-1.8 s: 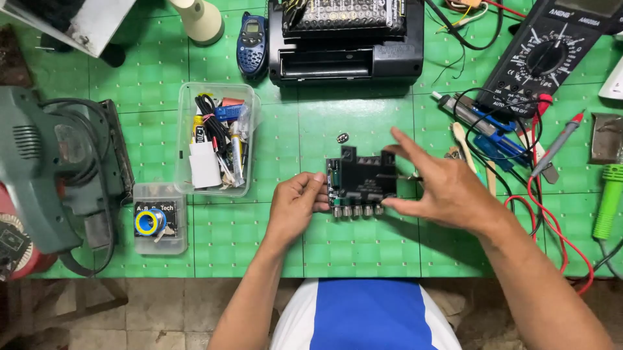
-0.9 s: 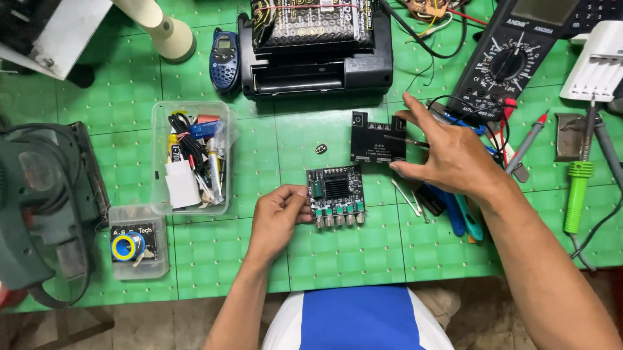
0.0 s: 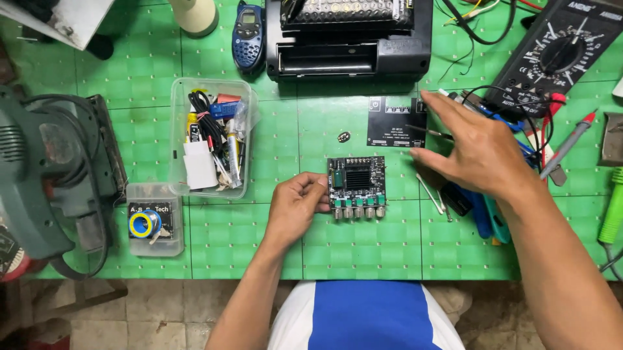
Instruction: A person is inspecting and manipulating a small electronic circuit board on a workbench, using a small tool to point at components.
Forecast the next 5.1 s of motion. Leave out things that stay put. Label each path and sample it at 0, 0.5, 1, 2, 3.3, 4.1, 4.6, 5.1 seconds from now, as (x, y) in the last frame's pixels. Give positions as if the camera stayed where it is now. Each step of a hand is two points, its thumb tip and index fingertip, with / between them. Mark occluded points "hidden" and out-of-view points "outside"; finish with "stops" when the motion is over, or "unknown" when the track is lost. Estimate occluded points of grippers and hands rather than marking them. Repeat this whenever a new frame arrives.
amplifier circuit board with knobs: (356, 187) (357, 185) (354, 186) (362, 204) (358, 200) (355, 210) stops
small precision screwdriver: (436, 133) (407, 214) (391, 219) (393, 244) (397, 249) (370, 279) stops
left hand: (326, 180)/(332, 186) (341, 193)/(331, 181) (345, 187)/(327, 184) (343, 216)/(328, 197) (338, 197)/(332, 187) (347, 196)/(362, 195) stops
right hand: (416, 155)/(423, 94) (395, 221)/(402, 191) (379, 217)/(385, 196) (376, 232)/(393, 218) (378, 239)/(391, 220) (360, 254)/(359, 244) stops

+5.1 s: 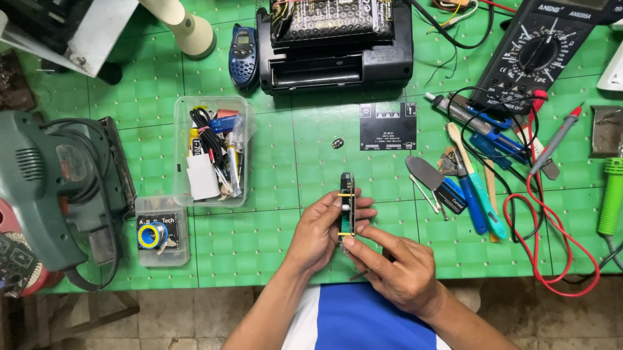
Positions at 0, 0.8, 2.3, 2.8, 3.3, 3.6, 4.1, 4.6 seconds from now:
amplifier circuit board with knobs: (348, 209) (343, 205) (327, 205) (330, 206) (333, 206) (337, 206) (338, 206) (327, 208)
small precision screwdriver: (362, 274) hidden (373, 214) (372, 210) (373, 207) (378, 206) (385, 204) (373, 204)
left hand: (341, 198)/(358, 193) (327, 213)/(357, 201) (327, 209)/(340, 189) (336, 211)/(338, 185) (341, 210)/(339, 182) (351, 211)/(341, 183) (351, 207)/(342, 183) (337, 204)/(338, 186)
right hand: (351, 252)/(348, 241) (340, 250)/(323, 244) (384, 223)/(374, 210) (382, 210)/(371, 209) (382, 208)/(371, 205) (390, 200)/(390, 224) (383, 203)/(387, 209) (370, 206)/(385, 205)

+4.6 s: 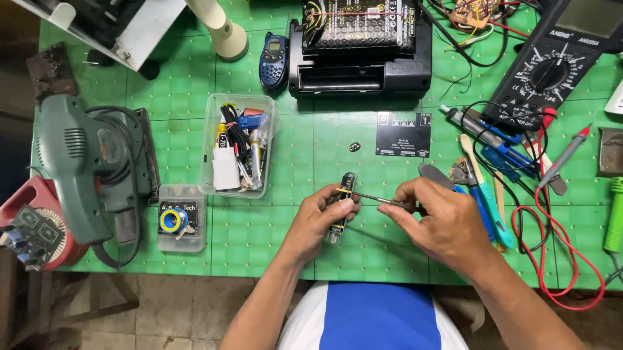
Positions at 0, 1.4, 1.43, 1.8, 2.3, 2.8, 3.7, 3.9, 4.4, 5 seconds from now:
amplifier circuit board with knobs: (342, 206) (334, 201) (334, 201) (311, 203) (309, 204) (312, 202) (315, 203) (316, 206) (327, 204) (330, 204)
small precision screwdriver: (388, 201) (397, 183) (401, 180) (369, 183) (366, 175) (365, 142) (376, 199) (372, 199) (386, 200) (389, 200)
left hand: (352, 202)/(352, 187) (333, 191)/(347, 189) (330, 191)/(346, 189) (284, 190)/(331, 185) (279, 193)/(330, 184) (281, 192)/(334, 183) (287, 193)/(330, 182) (288, 198)/(332, 185) (334, 215)/(325, 174) (338, 215)/(325, 172)
right hand: (385, 204)/(400, 203) (397, 190)/(401, 188) (400, 189)/(404, 187) (363, 185)/(359, 176) (364, 179)/(359, 175) (357, 145)/(358, 143) (380, 207)/(373, 196) (375, 202)/(372, 198) (394, 205)/(388, 206) (397, 206)/(393, 202)

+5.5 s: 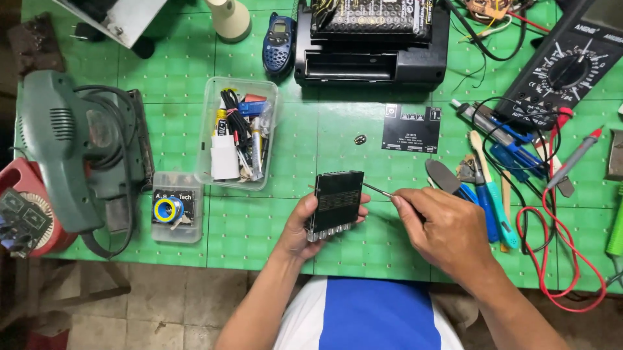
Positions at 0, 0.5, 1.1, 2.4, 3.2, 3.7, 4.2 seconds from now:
amplifier circuit board with knobs: (336, 204) (338, 205) (342, 203) (336, 189) (335, 187) (323, 186) (310, 188)
small precision screwdriver: (390, 195) (392, 194) (390, 193) (380, 173) (388, 172) (388, 163) (359, 164)
left hand: (313, 197)/(353, 186) (320, 205)/(353, 186) (333, 211)/(357, 183) (324, 181)/(348, 175) (322, 178)/(348, 172) (299, 175)/(338, 170) (284, 180)/(325, 171)
right hand: (399, 196)/(395, 200) (398, 196)/(395, 198) (400, 190)/(408, 212) (386, 174)/(408, 185) (390, 179)/(396, 172) (387, 173)/(387, 163) (360, 170)/(356, 165)

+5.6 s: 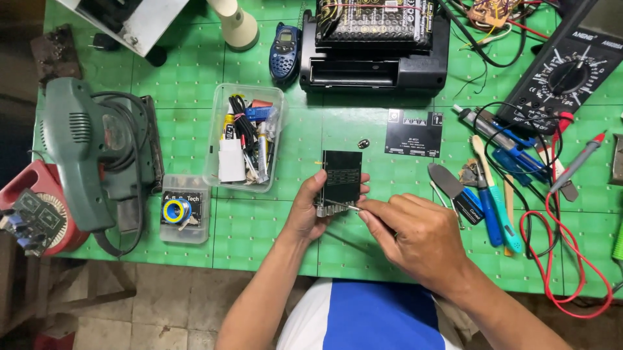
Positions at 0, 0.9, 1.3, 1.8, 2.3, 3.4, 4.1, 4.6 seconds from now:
small precision screwdriver: (353, 208) (367, 211) (371, 215) (370, 212) (376, 216) (375, 217) (371, 212) (377, 211)
left hand: (324, 172)/(358, 171) (341, 180)/(357, 169) (343, 182)/(354, 164) (343, 181)/(346, 153) (346, 184)/(345, 152) (347, 186)/(339, 152) (344, 185)/(336, 151) (333, 169)/(351, 158)
right hand: (362, 211)/(360, 206) (373, 216)/(371, 212) (381, 214)/(393, 231) (377, 216)/(384, 218) (385, 216)/(395, 244) (384, 215)/(394, 244) (383, 214)/(384, 212) (387, 214)/(393, 230)

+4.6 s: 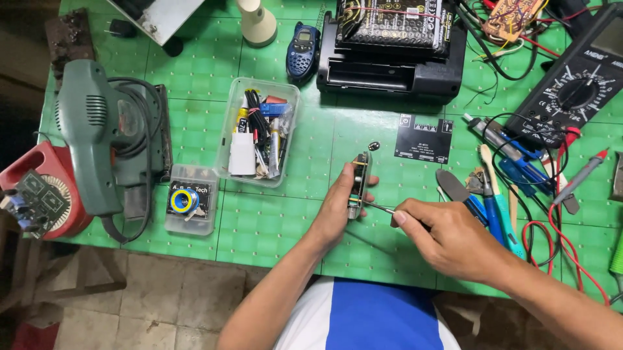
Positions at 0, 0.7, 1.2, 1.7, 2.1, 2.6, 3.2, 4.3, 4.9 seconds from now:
small precision screwdriver: (389, 211) (385, 215) (385, 216) (390, 213) (384, 218) (381, 213) (392, 214) (389, 203) (376, 203)
left hand: (346, 168)/(362, 160) (358, 175)/(357, 159) (358, 175)/(359, 154) (361, 172)/(360, 157) (360, 176)/(360, 159) (357, 174)/(367, 158) (359, 173)/(362, 151) (344, 161)/(371, 167) (349, 168)/(367, 163)
right hand: (400, 214)/(404, 231) (394, 218)/(383, 236) (392, 223)/(402, 234) (395, 220)/(391, 220) (394, 218)/(400, 246) (386, 217)/(392, 209) (378, 220)/(401, 210) (384, 204)/(393, 206) (355, 204)/(356, 199)

